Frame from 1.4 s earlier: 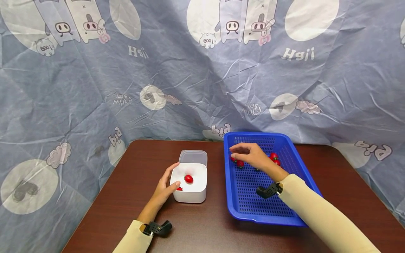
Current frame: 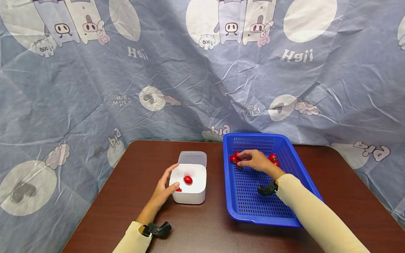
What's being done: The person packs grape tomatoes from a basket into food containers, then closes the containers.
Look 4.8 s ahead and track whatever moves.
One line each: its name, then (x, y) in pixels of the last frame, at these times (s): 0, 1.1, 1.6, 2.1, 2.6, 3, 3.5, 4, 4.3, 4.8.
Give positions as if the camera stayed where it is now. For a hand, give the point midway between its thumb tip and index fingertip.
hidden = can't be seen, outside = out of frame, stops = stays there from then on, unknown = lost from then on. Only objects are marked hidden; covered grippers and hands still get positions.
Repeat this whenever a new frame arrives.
red grape tomato: (239, 164) (239, 165) (239, 165) (238, 166) (239, 166) (239, 165) (241, 164) (241, 163) (241, 160) (239, 156)

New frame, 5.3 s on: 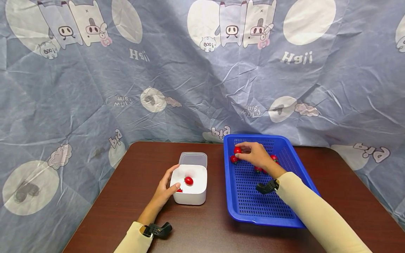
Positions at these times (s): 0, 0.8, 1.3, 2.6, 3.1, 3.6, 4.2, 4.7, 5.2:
red grape tomato: (237, 150) (218, 153) (206, 162) (200, 175) (198, 182) stops
right hand: (240, 151) (221, 154) (210, 164) (203, 177) (203, 178) (203, 177) (210, 166) (220, 155) (232, 149)

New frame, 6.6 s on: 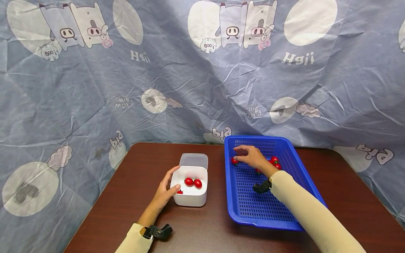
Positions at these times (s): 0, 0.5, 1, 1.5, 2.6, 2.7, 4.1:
red grape tomato: (234, 161) (234, 161) (234, 162) (235, 163) (235, 163) (236, 161) (227, 150)
right hand: (239, 154) (238, 157) (238, 162) (239, 165) (239, 164) (239, 162) (230, 150)

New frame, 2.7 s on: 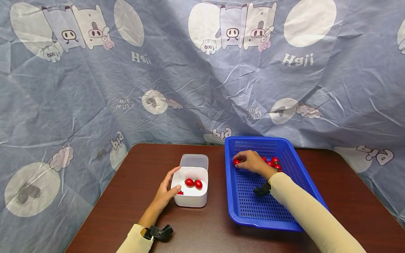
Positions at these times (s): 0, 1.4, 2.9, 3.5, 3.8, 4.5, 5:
red grape tomato: (237, 162) (227, 151) (202, 172) (202, 176) (201, 176) (199, 182) (199, 182)
right hand: (240, 163) (230, 151) (206, 174) (205, 177) (205, 178) (204, 178) (207, 174)

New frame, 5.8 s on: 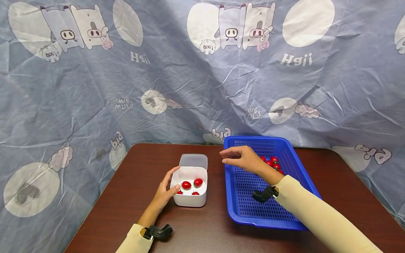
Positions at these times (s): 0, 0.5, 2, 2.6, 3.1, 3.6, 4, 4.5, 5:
right hand: (226, 158) (236, 151) (242, 154) (239, 160) (238, 162) (238, 163) (238, 163) (239, 160) (242, 152)

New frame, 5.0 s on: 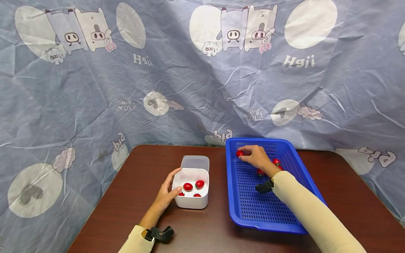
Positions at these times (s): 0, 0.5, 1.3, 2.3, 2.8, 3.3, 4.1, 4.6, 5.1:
red grape tomato: (239, 153) (238, 148) (219, 155) (204, 176) (204, 178) (204, 191) stops
right hand: (243, 154) (242, 148) (223, 156) (209, 177) (207, 180) (208, 180) (211, 171) (221, 162) (231, 152)

